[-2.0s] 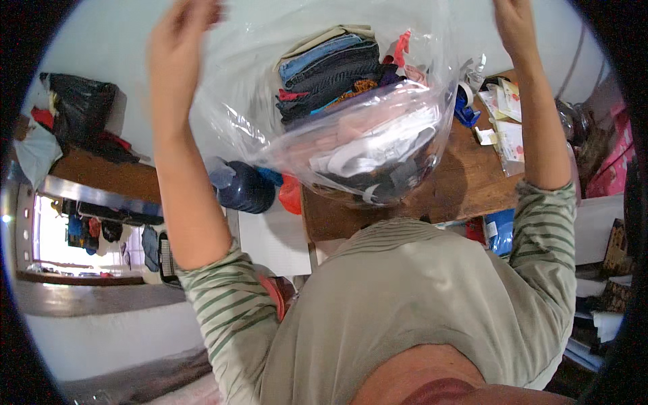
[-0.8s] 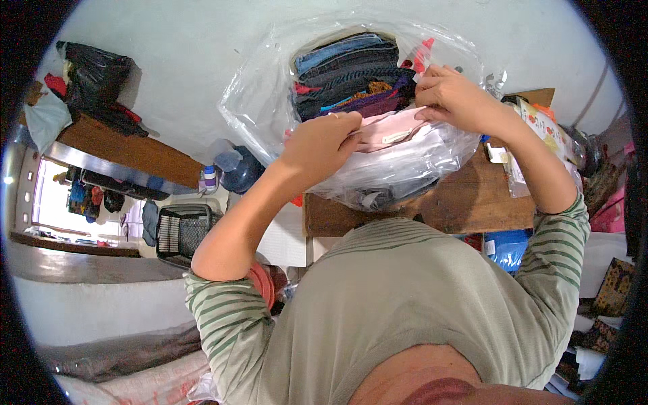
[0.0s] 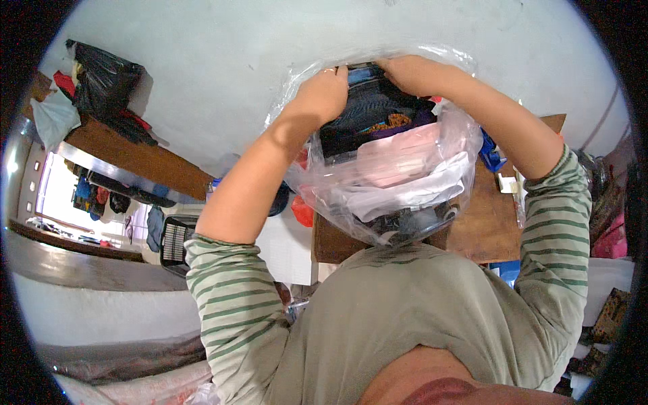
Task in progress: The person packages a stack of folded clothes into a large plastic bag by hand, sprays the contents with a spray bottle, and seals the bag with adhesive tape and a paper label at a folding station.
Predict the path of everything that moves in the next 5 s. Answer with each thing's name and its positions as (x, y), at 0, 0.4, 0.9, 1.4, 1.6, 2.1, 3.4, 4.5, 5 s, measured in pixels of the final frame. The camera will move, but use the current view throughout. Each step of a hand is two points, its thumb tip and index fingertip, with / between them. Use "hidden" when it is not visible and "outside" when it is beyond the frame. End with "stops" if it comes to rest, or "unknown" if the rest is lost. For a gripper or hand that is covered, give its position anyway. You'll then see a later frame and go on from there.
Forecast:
large clear plastic bag: (377, 152) (377, 152) (377, 152) (377, 152) (359, 147) hidden hidden hidden (369, 154)
stack of folded clothes: (390, 147) (393, 143) (391, 155) (383, 147) (372, 156) hidden hidden hidden (385, 148)
translucent spray bottle with white trigger: hidden hidden hidden hidden hidden (459, 123) (459, 123) hidden (512, 146)
left hand: (347, 85)/(340, 76) (350, 84)/(340, 78) (362, 112)/(360, 91) (208, 144)/(216, 128) (287, 175)/(298, 167) unknown
right hand: (388, 73)/(379, 66) (386, 68)/(378, 62) (395, 99)/(380, 81) (521, 101)/(499, 86) (452, 139)/(437, 134) (464, 135)/(464, 131) (470, 116)/(475, 107) (414, 124)/(417, 112) (544, 103)/(534, 96)

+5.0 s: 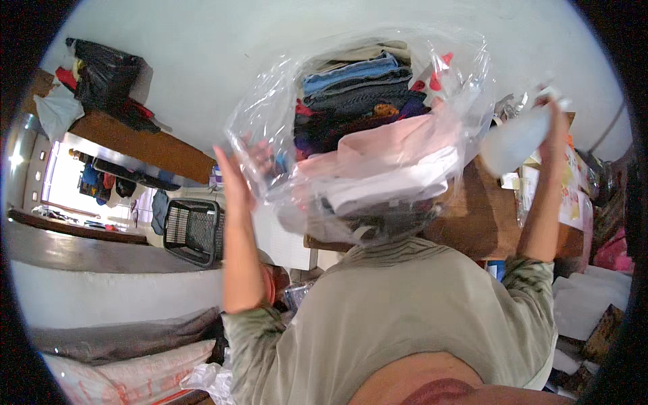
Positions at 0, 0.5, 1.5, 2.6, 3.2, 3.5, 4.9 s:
large clear plastic bag: (359, 142) (353, 125) (322, 133) (319, 120) (323, 127) (322, 131) (361, 137)
translucent spray bottle with white trigger: (514, 140) (468, 23) (401, 108) (376, 57) (408, 66) (397, 113) (487, 108)
left hand: (219, 146)/(250, 134) (223, 70)/(220, 44) (223, 68)/(226, 39) (224, 60)/(224, 31) (230, 60)/(227, 28) (233, 68)/(226, 33) (376, 32)/(364, 4)

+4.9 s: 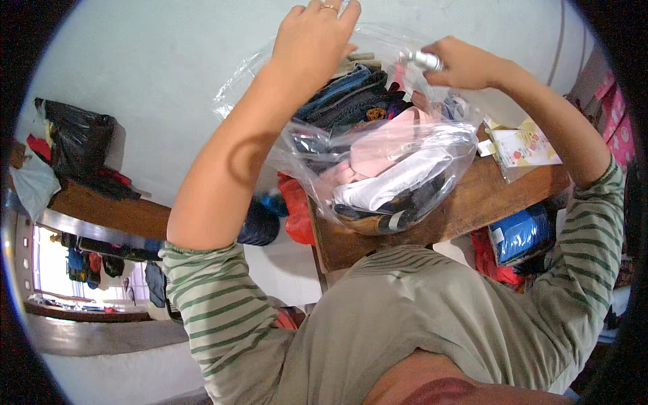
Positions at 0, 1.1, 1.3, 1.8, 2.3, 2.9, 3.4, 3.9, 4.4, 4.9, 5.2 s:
stack of folded clothes: (373, 137) (363, 151) (362, 153) (373, 144) (366, 136) (369, 139) (364, 140) stops
translucent spray bottle with white trigger: (454, 89) (446, 151) (432, 114) (505, 147) (507, 153) (489, 142) (488, 135) (458, 146) (481, 117) (487, 142) (494, 114)
left hand: (360, 46)/(345, 24) (368, 237)/(392, 210) (366, 235)/(388, 208) (395, 189)/(393, 168) (387, 167)/(384, 157) (403, 206)/(405, 183) (397, 206)/(392, 183) (360, 249)/(361, 231) (379, 249)/(388, 231) (380, 242)/(391, 220) (366, 217)/(358, 193)
right hand: (432, 78)/(428, 65) (382, 151)/(375, 132) (367, 104)/(361, 87) (455, 136)/(452, 124) (464, 134)/(459, 117) (441, 125)/(432, 102) (433, 103)/(431, 92) (402, 137)/(397, 116) (419, 83)/(417, 65) (429, 114)/(418, 92) (447, 68)/(443, 66)

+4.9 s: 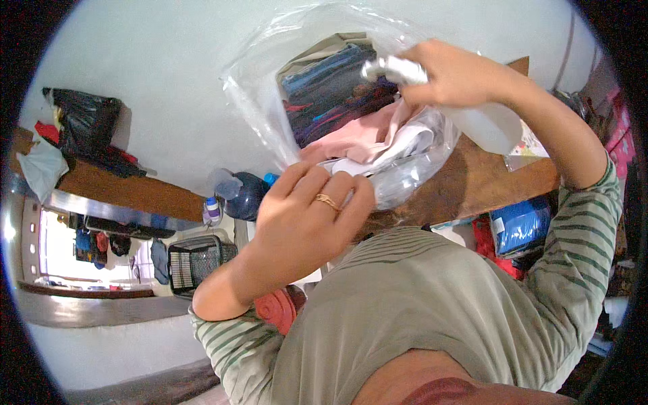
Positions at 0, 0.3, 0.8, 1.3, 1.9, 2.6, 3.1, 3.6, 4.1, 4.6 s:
large clear plastic bag: (346, 106) (353, 101) (359, 95) (349, 94) (340, 104) (344, 88) (347, 99) (344, 105) (348, 121) (336, 113)
translucent spray bottle with white trigger: (474, 116) (484, 90) (477, 88) (439, 91) hidden hidden hidden hidden hidden hidden
left hand: (354, 210)/(362, 186) (339, 184)/(330, 159) (293, 176)/(244, 126) (283, 198)/(227, 142) (200, 88)/(198, 83) (209, 26)/(203, 31) (295, 160)/(299, 151) (201, 136)/(192, 108) (271, 71)/(267, 65) (330, 150)/(327, 139)
right hand: (410, 86)/(402, 67) (430, 42)/(430, 42) (455, 46)/(458, 31) (427, 73)/(438, 63) (464, 88)/(413, 56) outside (432, 64)/(421, 67) (482, 32)/(472, 23) (413, 40)/(418, 28) (402, 107)/(393, 102)

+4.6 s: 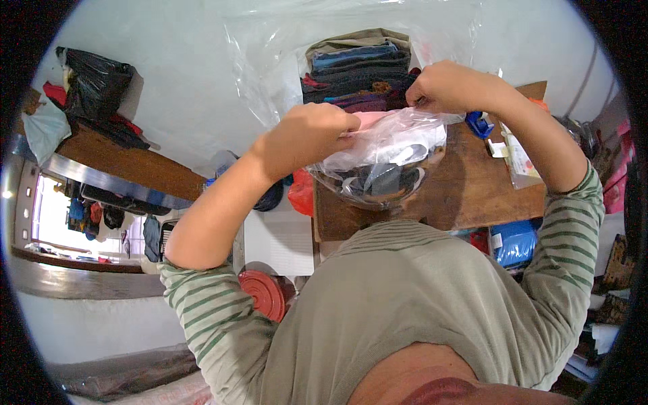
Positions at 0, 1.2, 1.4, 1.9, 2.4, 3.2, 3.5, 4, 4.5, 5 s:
large clear plastic bag: (359, 106) (358, 100) (359, 102) (362, 102) (366, 95) (361, 94) (364, 92) (370, 95) (356, 86) (368, 90)
left hand: (349, 143)/(348, 131) (346, 166)/(352, 148) (348, 153)/(349, 141) (348, 111)/(342, 104) (315, 52)/(298, 68) (302, 48)/(290, 50) (265, 67)/(253, 63) (294, 63)/(281, 58) outside (329, 69)/(318, 45)
right hand: (424, 110)/(416, 104) (427, 149)/(409, 132) (417, 150)/(402, 125) (397, 108)/(393, 102) (450, 35)/(453, 36) (358, 97)/(352, 54) unknown

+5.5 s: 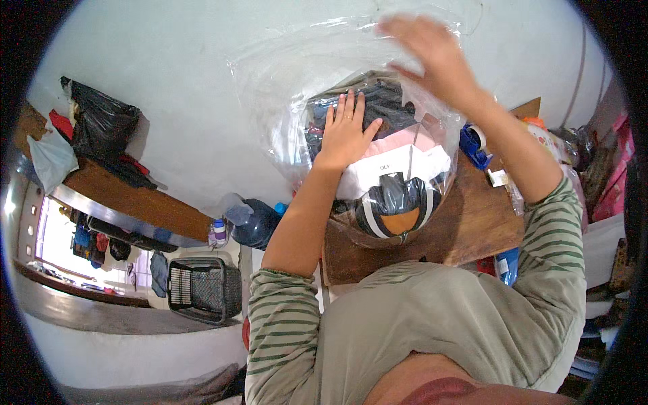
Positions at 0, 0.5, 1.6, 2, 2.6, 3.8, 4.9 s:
large clear plastic bag: (364, 132) (366, 127) (370, 140) (373, 132) (372, 139) (379, 122) (366, 133)
right hand: (399, 57)/(390, 31) outside (229, 77)/(210, 69) outside (400, 12)/outside outside (472, 33)/(467, 34)

